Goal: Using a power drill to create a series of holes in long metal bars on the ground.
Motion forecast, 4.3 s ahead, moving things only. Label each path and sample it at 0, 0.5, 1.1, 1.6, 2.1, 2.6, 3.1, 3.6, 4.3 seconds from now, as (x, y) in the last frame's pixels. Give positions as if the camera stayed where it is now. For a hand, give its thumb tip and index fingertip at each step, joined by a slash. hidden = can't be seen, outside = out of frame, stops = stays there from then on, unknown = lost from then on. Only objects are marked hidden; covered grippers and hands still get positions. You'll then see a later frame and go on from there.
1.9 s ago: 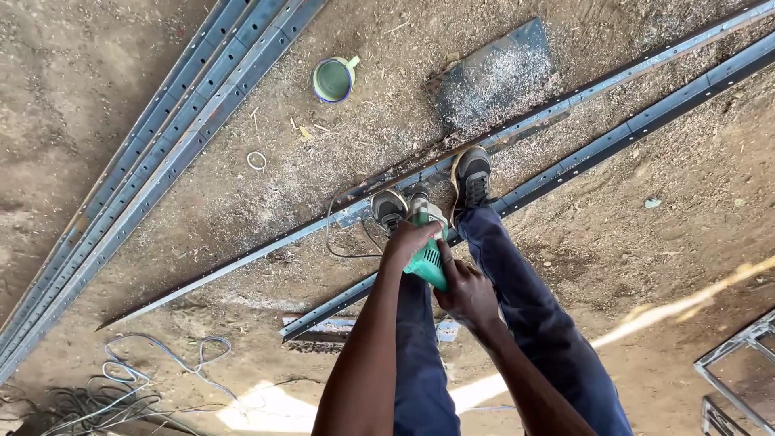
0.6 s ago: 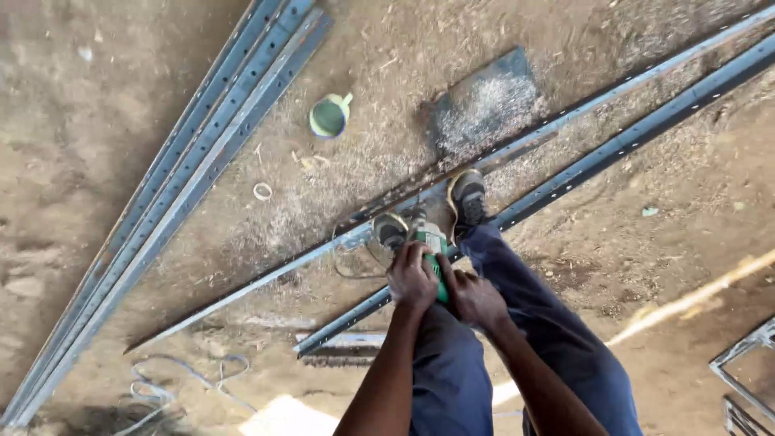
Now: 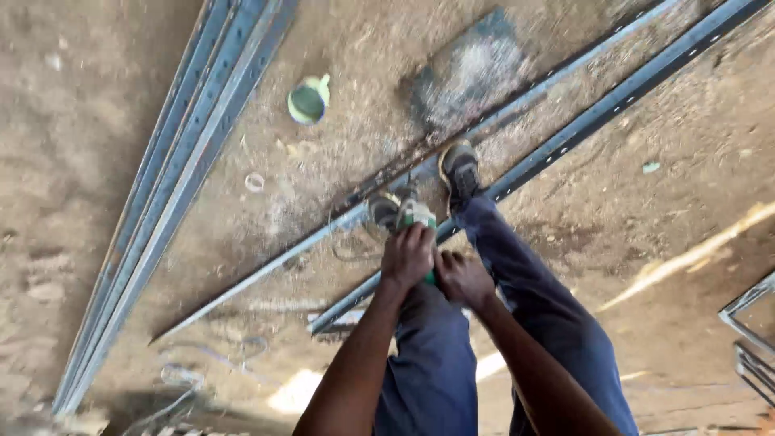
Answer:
left hand: (431, 239)/(430, 237) (433, 234)/(431, 241) (428, 233)/(427, 237) (424, 233)/(425, 235) stops

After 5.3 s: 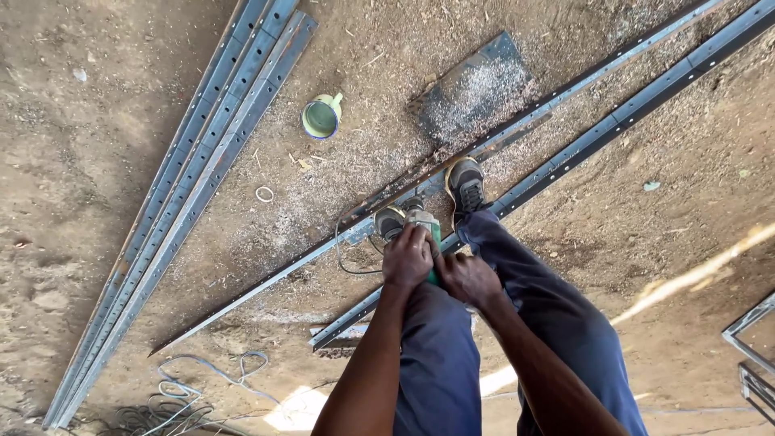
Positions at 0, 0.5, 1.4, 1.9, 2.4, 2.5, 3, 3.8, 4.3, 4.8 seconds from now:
green power drill: (424, 235) (423, 234) (423, 234) (425, 236) (420, 248) (420, 247) (423, 248) (436, 305) (456, 277) (456, 249)
left hand: (421, 240)/(426, 241) (420, 240)/(425, 241) (416, 242)/(422, 242) (421, 239)/(423, 236) (448, 229)/(416, 232) (447, 228)/(413, 231) (447, 232)/(418, 236) (458, 287)/(414, 272) (480, 263)/(429, 244) (474, 239)/(438, 228)
right hand: (443, 272)/(436, 250) (444, 271)/(437, 248) (437, 272)/(441, 262) (443, 270)/(443, 261) (444, 273)/(430, 242) (444, 273)/(431, 241) (448, 273)/(433, 240) (457, 354)/(454, 304) (477, 322)/(471, 274) (472, 290)/(467, 244)

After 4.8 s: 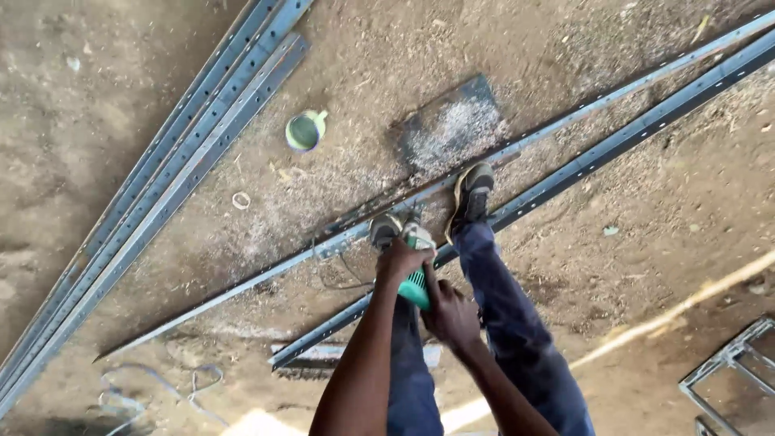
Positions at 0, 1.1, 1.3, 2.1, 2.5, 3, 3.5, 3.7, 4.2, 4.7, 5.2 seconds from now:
green power drill: (417, 266) (417, 259) (419, 259) (422, 251) stops
left hand: (434, 257)/(403, 245) (436, 248)/(402, 238) (438, 245)/(403, 238) (425, 246)/(421, 245) (420, 245)/(422, 239) (414, 249)/(417, 243) (411, 250)/(413, 246) (411, 251)/(414, 248) stops
right hand: (428, 308)/(427, 261) (431, 301)/(427, 252) (432, 301)/(431, 250) (436, 296)/(434, 273) (440, 287)/(432, 260) (433, 283)/(424, 252) (428, 293)/(423, 256) (430, 292)/(424, 260) stops

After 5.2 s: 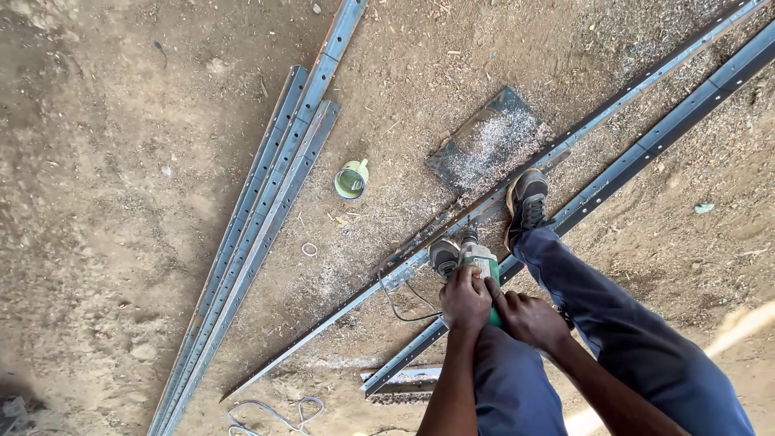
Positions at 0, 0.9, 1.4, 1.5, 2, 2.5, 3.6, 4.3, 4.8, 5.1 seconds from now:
left hand: (473, 278)/(479, 274) (480, 271)/(483, 267) (483, 268)/(485, 264) (482, 268)/(483, 264) (478, 268)/(480, 264) (479, 267)/(482, 262) (478, 265)/(482, 261) (475, 263)/(481, 258) stops
right hand: (504, 316)/(491, 283) (514, 308)/(497, 276) (515, 310)/(506, 291) (512, 309)/(502, 286) (507, 307)/(505, 294) (509, 304)/(503, 292) (513, 302)/(496, 271) stops

